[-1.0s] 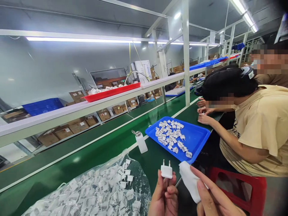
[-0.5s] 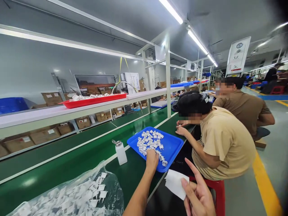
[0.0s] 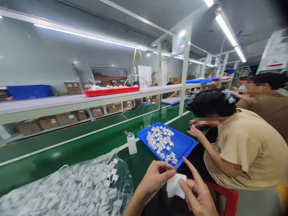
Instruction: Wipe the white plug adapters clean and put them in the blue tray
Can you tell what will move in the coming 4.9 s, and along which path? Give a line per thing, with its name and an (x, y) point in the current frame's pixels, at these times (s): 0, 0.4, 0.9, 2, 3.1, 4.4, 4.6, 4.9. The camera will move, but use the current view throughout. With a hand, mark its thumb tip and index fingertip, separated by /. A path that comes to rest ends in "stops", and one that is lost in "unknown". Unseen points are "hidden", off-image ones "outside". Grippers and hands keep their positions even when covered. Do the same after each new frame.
white wiping cloth: (176, 185) (148, 166) (145, 157) (147, 157) stops
white dispenser bottle with metal lid: (132, 144) (132, 144) (132, 142) (134, 145) (134, 145) (138, 143) (135, 140) (133, 143)
left hand: (175, 168)/(177, 171) (144, 154)/(142, 148) (136, 140)/(133, 138) (141, 152)/(143, 145) (141, 151)/(144, 145) (141, 144)/(140, 138) (139, 140)/(137, 136) (137, 142)/(134, 138)
right hand: (181, 178)/(184, 160) (148, 161)/(148, 165) (147, 155)/(146, 153) (150, 152)/(149, 150) (150, 152)/(149, 149) (151, 152)/(149, 150) stops

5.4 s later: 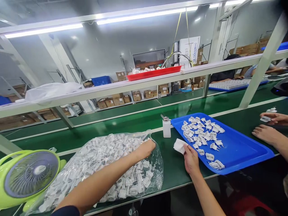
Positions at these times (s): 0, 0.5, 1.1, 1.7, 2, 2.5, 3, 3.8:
white wiping cloth: (180, 146) (180, 146) (177, 146) (171, 162) (179, 165) (176, 170) (197, 167) (175, 157)
white plug adapter: hidden (163, 157) (170, 162) (170, 163) (171, 163) (171, 162) (177, 162) (174, 161)
left hand: (157, 149)/(157, 145) (163, 155)/(162, 158) (166, 166)/(166, 155) (165, 164)/(171, 165) (165, 164)/(171, 162) (167, 163)/(170, 161) (176, 159)/(171, 165) (170, 161)/(176, 159)
right hand: (184, 144)/(183, 141) (184, 143)/(182, 141) (178, 146)/(178, 146) (174, 169)/(169, 155) (183, 170)/(177, 159) (183, 176)/(175, 166) (201, 171)/(194, 163) (178, 162)/(172, 154)

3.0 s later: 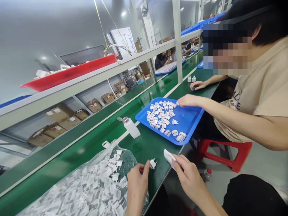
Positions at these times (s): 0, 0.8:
white wiping cloth: (170, 158) (149, 159)
left hand: (150, 162)/(149, 172) (147, 167)/(152, 159)
right hand: (173, 160)/(166, 155) (154, 163)/(146, 157)

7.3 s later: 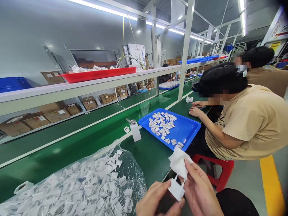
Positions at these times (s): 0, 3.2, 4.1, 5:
white wiping cloth: (179, 162) (185, 180) hidden (155, 168)
white plug adapter: (176, 190) (182, 142) (182, 142) hidden
white plug adapter: (122, 181) (151, 174) (156, 173) (156, 172)
left hand: (179, 194)/(172, 183) (142, 177)/(151, 174) (154, 176)/(153, 169) (150, 178)/(155, 174)
right hand: (184, 160)/(179, 158) (188, 177)/(186, 177) unknown

